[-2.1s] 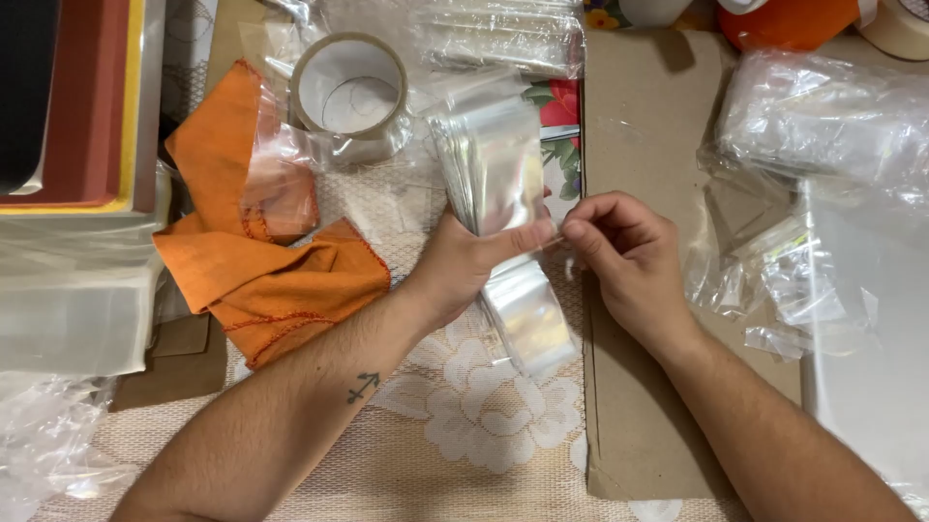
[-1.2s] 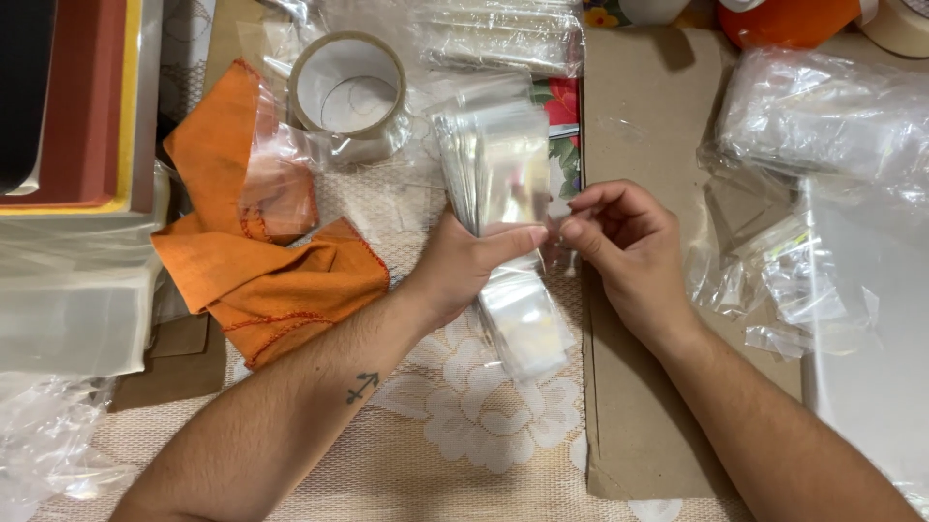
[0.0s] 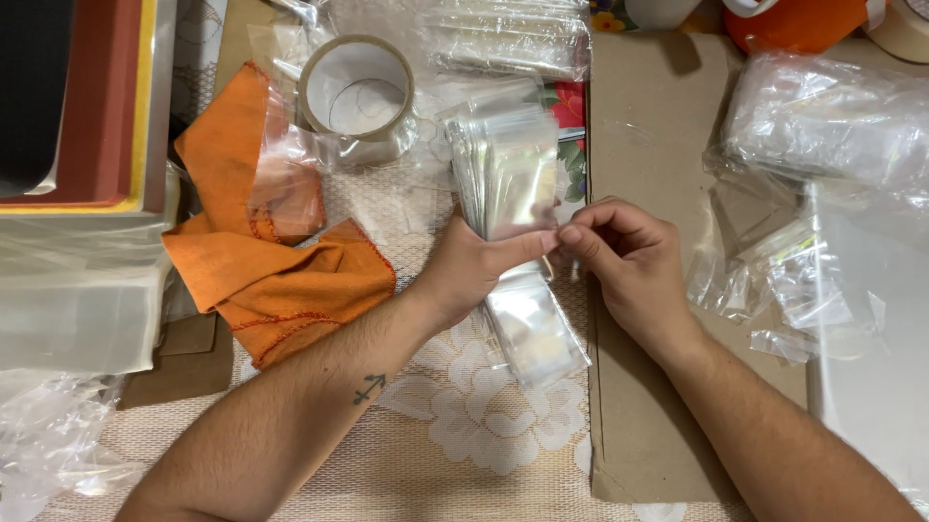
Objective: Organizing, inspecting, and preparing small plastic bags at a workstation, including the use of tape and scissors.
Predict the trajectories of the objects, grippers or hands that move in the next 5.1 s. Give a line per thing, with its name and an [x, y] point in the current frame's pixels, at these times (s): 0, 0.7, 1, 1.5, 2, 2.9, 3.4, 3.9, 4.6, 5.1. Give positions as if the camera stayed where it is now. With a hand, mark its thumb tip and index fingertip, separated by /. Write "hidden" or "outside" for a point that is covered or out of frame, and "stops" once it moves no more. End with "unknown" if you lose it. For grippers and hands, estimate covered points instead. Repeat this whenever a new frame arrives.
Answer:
left hand: [557, 255]/[541, 207] [552, 239]/[538, 212] [561, 263]/[545, 217] [543, 231]/[547, 208] [550, 235]/[517, 187] [559, 225]/[534, 189] [555, 249]/[545, 209] [538, 223]/[550, 206] [548, 219]/[535, 199] [559, 254]/[545, 205]
right hand: [556, 225]/[563, 231] [560, 238]/[557, 250] [552, 230]/[568, 199] [552, 284]/[544, 284] [589, 216]/[582, 218] [584, 221]/[576, 223] [546, 236]/[563, 217] [577, 246]/[562, 276] [589, 225]/[571, 240] [547, 229]/[562, 232]

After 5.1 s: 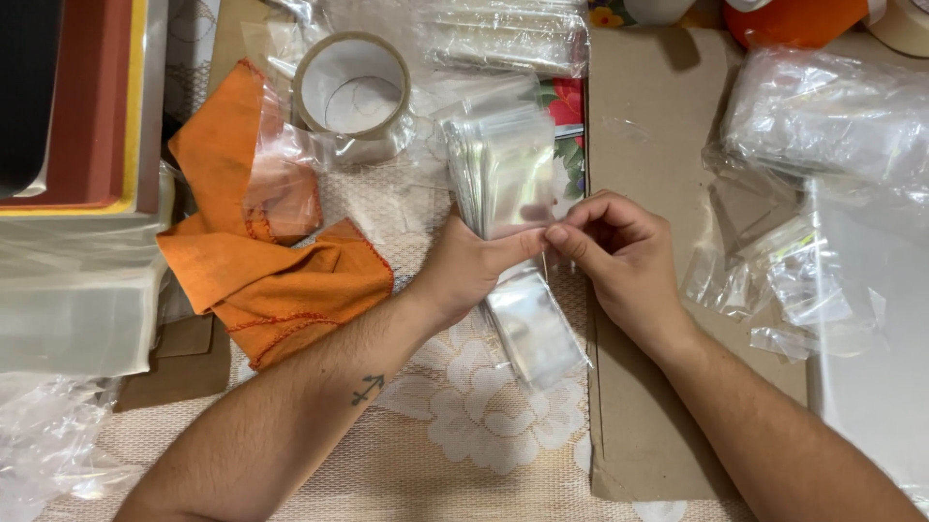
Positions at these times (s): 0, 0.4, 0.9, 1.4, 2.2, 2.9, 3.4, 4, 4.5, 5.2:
left hand: [557, 252]/[542, 202] [523, 212]/[532, 198] [564, 251]/[548, 199] [555, 239]/[551, 201] [532, 214]/[537, 213] [552, 254]/[537, 203] [546, 221]/[527, 184] [564, 249]/[544, 194] [533, 208]/[533, 190] [527, 202]/[546, 200]
right hand: [545, 227]/[560, 229] [625, 233]/[591, 309] [551, 223]/[558, 226] [593, 230]/[573, 285] [548, 275]/[557, 247] [542, 241]/[558, 225] [594, 202]/[572, 218] [546, 232]/[575, 192] [573, 229]/[585, 211] [545, 314]/[559, 287]

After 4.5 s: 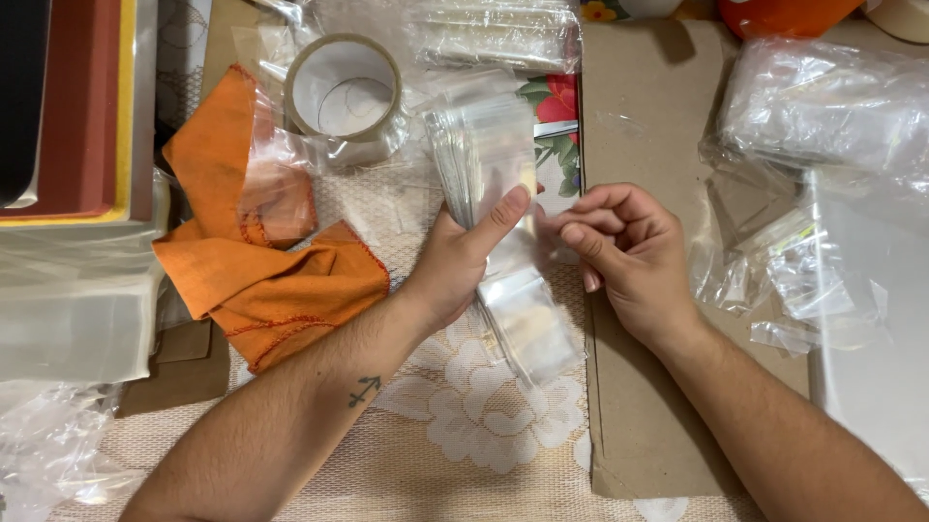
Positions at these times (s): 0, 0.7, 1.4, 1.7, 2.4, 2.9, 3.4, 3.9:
left hand: [525, 205]/[526, 187] [519, 199]/[539, 196] [552, 235]/[545, 198] [558, 252]/[543, 203] [519, 195]/[514, 174] [521, 195]/[512, 168] [541, 218]/[522, 180] [517, 183]/[511, 170]
right hand: [566, 226]/[578, 207] [540, 312]/[553, 284] [592, 199]/[585, 198] [533, 246]/[553, 226] [589, 212]/[576, 216] [597, 237]/[583, 261] [526, 244]/[559, 201] [548, 246]/[564, 217]

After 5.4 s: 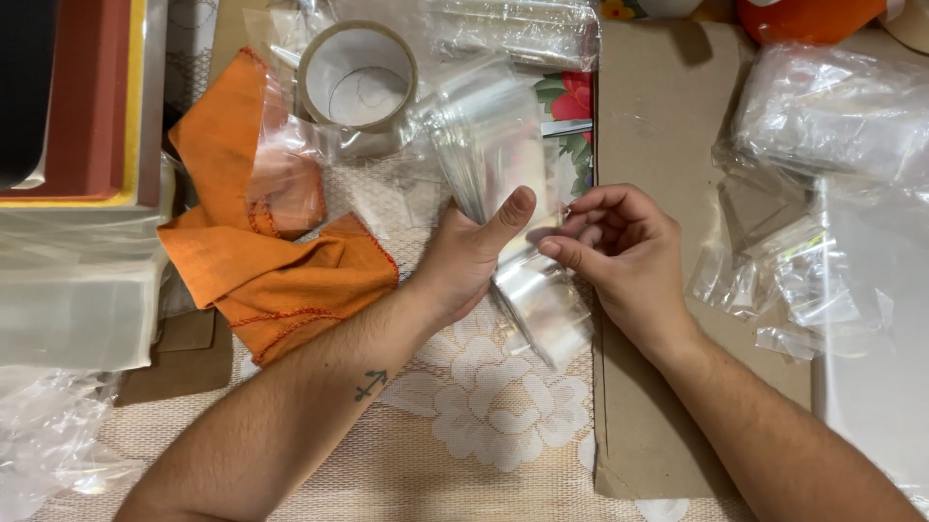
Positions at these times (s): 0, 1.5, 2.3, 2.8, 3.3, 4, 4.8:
left hand: [538, 191]/[533, 165] [532, 187]/[532, 168] [532, 183]/[542, 176] [513, 166]/[541, 172] [517, 179]/[544, 177] [544, 210]/[533, 175] [517, 187]/[537, 182]
right hand: [540, 243]/[577, 205] [543, 233]/[561, 216] [533, 246]/[568, 193] [537, 254]/[569, 193] [559, 226]/[576, 219] [563, 237]/[580, 228] [636, 242]/[557, 280]

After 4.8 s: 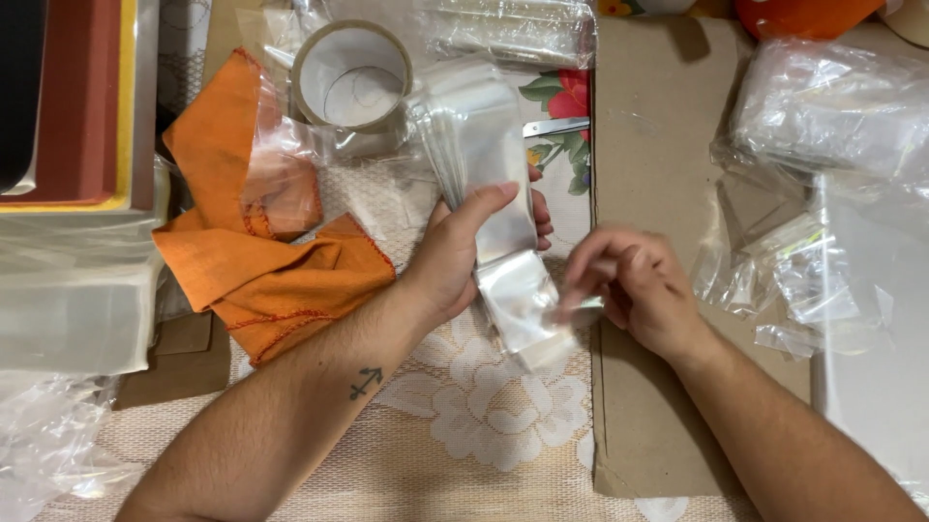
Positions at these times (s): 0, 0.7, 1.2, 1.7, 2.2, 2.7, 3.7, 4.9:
stack of narrow clear plastic bags: [496, 218] [515, 227] [507, 232] [517, 230] [501, 221] [498, 219] [499, 224] [508, 227]
left hand: [515, 184]/[536, 179] [569, 248]/[546, 186] [532, 212]/[546, 190] [566, 247]/[551, 191] [539, 192]/[525, 166] [554, 203]/[536, 170] [542, 187]/[531, 168] [556, 228]/[540, 184]
right hand: [636, 239]/[557, 278] [564, 216]/[578, 215] [558, 255]/[552, 307] [531, 223]/[557, 223] [594, 204]/[577, 205] [579, 237]/[566, 279] [529, 286]/[532, 296] [534, 252]/[559, 234]

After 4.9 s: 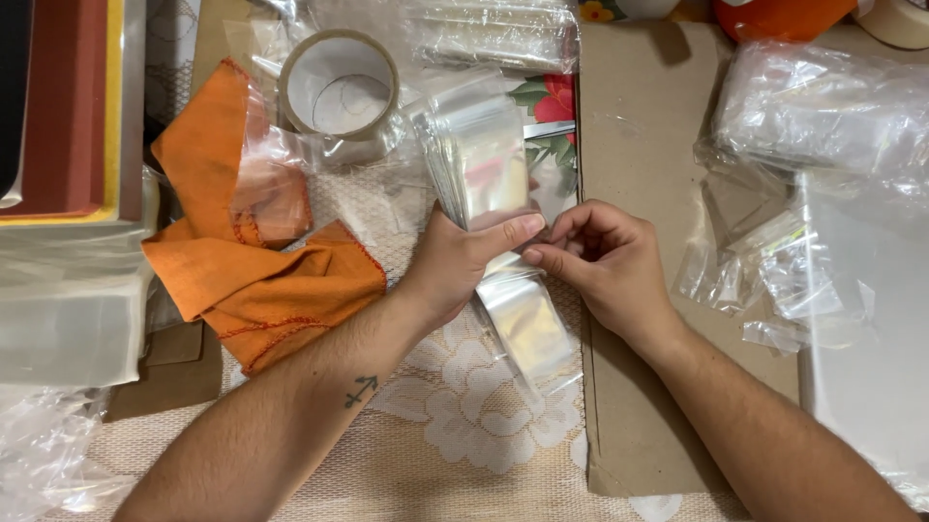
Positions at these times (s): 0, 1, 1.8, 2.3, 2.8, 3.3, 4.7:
left hand: [543, 233]/[527, 190] [537, 204]/[522, 175] [531, 208]/[514, 174] [495, 168]/[515, 169] [485, 165]/[516, 177] [529, 219]/[522, 182] [511, 214]/[529, 196]
right hand: [523, 257]/[547, 238] [533, 247]/[553, 229] [542, 244]/[544, 254] [534, 247]/[540, 230] [565, 288]/[559, 289] [553, 222]/[566, 195] [577, 266]/[564, 256]

